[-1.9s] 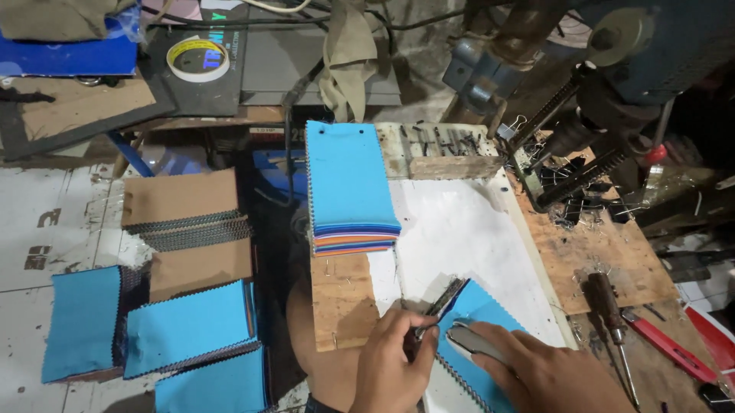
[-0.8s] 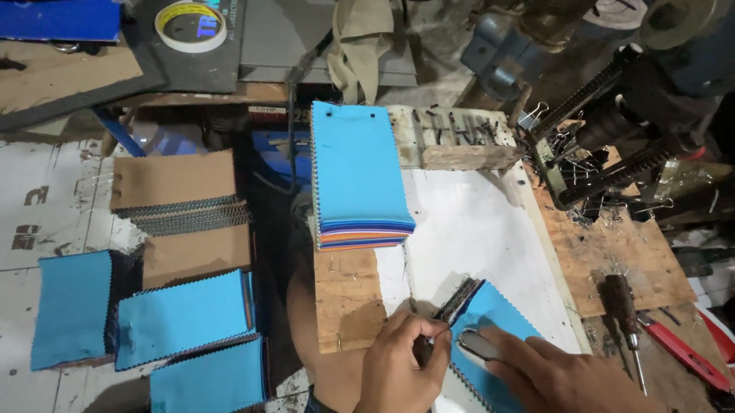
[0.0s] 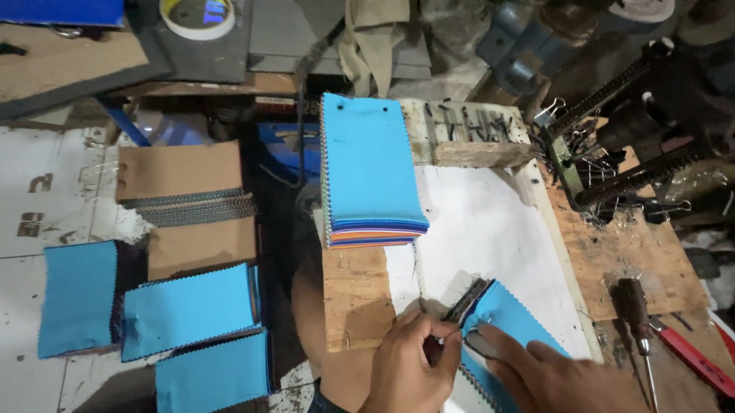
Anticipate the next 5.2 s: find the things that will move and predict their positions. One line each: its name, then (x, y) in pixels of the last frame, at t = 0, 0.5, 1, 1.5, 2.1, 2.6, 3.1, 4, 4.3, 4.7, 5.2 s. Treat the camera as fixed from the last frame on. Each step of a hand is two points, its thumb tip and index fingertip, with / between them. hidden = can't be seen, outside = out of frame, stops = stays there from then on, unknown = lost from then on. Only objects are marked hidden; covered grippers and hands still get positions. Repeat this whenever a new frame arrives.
blue-topped fabric swatch stack: (513, 338) (539, 352) (541, 354) (530, 353) (521, 349) (521, 355) (534, 363) (550, 340) (549, 331) (542, 332) (527, 328)
grey plier stapler: (500, 356) (499, 364) (503, 365) (504, 373) (511, 363) (497, 355) (509, 349) (650, 333) (687, 360) stops
left hand: (455, 336)/(452, 337) (451, 332)/(448, 339) (451, 331)/(448, 336) (453, 332)/(448, 338) (452, 334)/(448, 338) (451, 333)/(446, 339) (452, 333)/(447, 338) (487, 301)/(504, 274) (542, 360)/(483, 310) (546, 392)/(503, 329) (474, 398)/(494, 364)
right hand: (494, 367)/(485, 326) (495, 379)/(482, 330) (500, 374)/(489, 325) (503, 388)/(488, 339) (495, 412)/(485, 343) (491, 373)/(478, 325) (514, 363)/(493, 324) (640, 335)/(641, 304) (598, 373)/(568, 347) (581, 379)/(559, 349) (562, 386)/(554, 352)

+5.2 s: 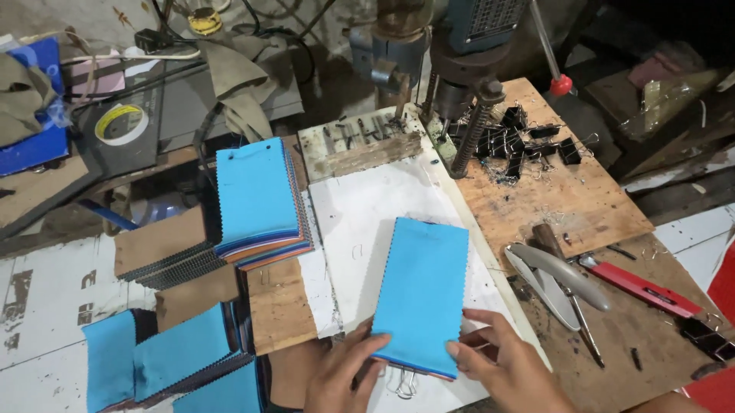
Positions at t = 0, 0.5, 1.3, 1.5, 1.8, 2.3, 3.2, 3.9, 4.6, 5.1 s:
blue-topped fabric swatch stack: (421, 296) (419, 303) (427, 306) (433, 308) (434, 304) (432, 279) (437, 264) (433, 255) (410, 191) (403, 184)
left hand: (380, 369)/(387, 334) (360, 284)/(362, 253) (380, 345)/(388, 348) (388, 337)/(392, 351) (387, 332)/(367, 336) (370, 287)/(340, 282) (366, 262)/(345, 256) (371, 254)/(346, 248) (355, 189)/(331, 188) (350, 179)/(328, 177)
right hand: (457, 341)/(463, 312) (455, 240)/(447, 222) (428, 235)/(458, 251) (441, 238)/(475, 253) (447, 237)/(468, 257) (469, 226)/(468, 232) (479, 223)/(478, 214) (474, 214)/(474, 207) (456, 150)/(458, 161) (453, 144)/(453, 151)

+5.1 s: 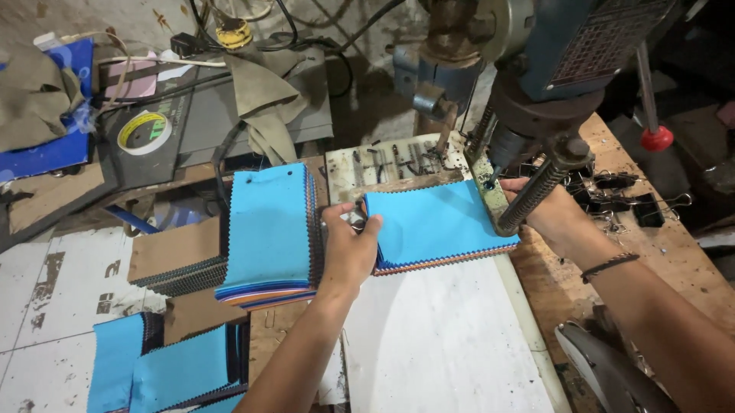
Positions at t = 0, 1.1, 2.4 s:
left hand: (375, 215)/(352, 207) (373, 217)/(354, 213) (396, 276)/(396, 254)
right hand: (502, 186)/(500, 192) (508, 193)/(501, 189) (515, 265)/(521, 247)

